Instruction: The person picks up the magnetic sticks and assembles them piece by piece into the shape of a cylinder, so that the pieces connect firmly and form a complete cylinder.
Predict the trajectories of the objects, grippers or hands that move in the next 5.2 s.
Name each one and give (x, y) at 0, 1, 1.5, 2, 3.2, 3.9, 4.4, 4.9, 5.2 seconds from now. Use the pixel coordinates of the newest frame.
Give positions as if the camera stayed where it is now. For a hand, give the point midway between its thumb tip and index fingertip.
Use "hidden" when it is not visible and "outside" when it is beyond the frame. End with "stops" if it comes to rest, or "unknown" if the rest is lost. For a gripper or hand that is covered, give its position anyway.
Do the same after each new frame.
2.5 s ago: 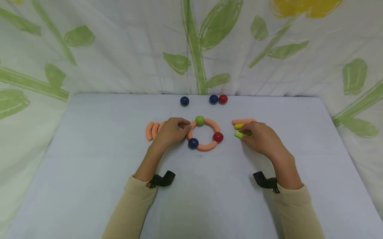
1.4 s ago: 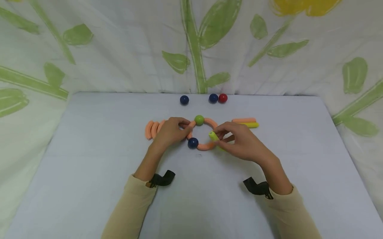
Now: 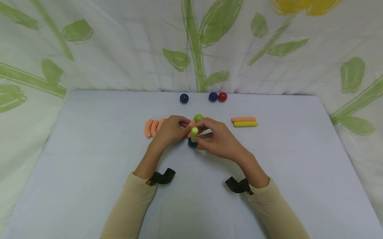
yellow straight stick: (245, 124) (245, 124) (245, 124) (244, 124) (238, 125) (222, 115) (207, 106) (201, 109) (201, 109)
right hand: (190, 137) (223, 122) (234, 122) (235, 125) (235, 127) (217, 113) (203, 107) (197, 109) (197, 109)

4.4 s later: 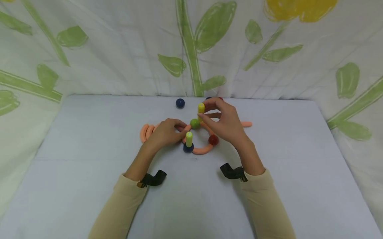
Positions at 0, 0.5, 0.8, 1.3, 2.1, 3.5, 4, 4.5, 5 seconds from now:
peach straight stick: (245, 124) (245, 124) (245, 124) (245, 124) (245, 124) (237, 125) (232, 127) (223, 126) (216, 133)
right hand: (199, 112) (192, 114) (193, 114) (194, 114) (199, 114) (233, 126) (227, 127) (222, 125) (215, 133)

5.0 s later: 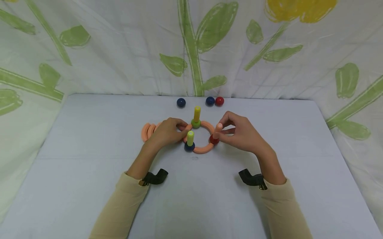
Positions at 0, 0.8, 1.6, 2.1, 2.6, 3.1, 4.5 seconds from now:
right hand: (216, 132) (216, 135) (214, 134) (225, 127) (221, 105) (209, 100) (206, 106)

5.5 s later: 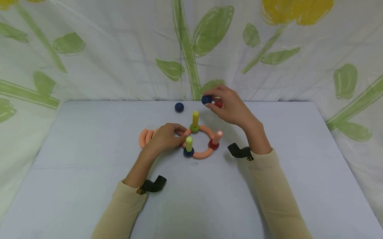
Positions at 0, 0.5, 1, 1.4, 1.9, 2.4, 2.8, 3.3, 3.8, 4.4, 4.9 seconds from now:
dark blue ball: (206, 100) (202, 99) (192, 117) (188, 130) (189, 136) stops
right hand: (202, 101) (198, 102) (190, 122) (185, 136) (183, 142) (184, 143) (192, 130) (207, 110) (207, 107) (207, 106) (211, 106)

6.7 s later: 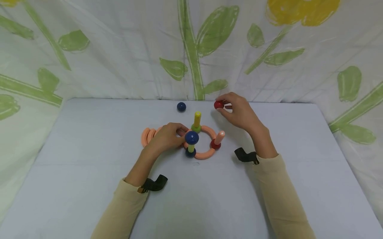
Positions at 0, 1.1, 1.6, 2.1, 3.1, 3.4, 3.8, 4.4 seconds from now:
red ball: (219, 105) (199, 110) stops
left hand: (186, 135) (186, 135) (187, 136) (186, 135) (186, 134) (187, 135) (185, 134) (171, 127)
right hand: (215, 106) (195, 114) (196, 113) (196, 113) (215, 109) (224, 124) (216, 143) (215, 146)

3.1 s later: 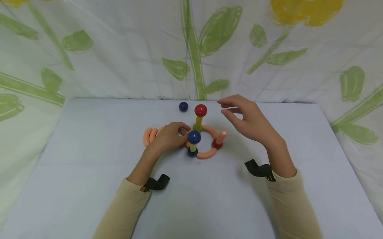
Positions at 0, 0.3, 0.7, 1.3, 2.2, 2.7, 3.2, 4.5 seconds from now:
peach curved stick: hidden hidden hidden hidden (162, 131) (165, 132) (169, 134) (179, 121)
left hand: (188, 134) (188, 134) (187, 133) (173, 126) (159, 129) (164, 130) (167, 132) (182, 116)
right hand: (217, 109) (226, 123) (218, 143) (217, 146) stops

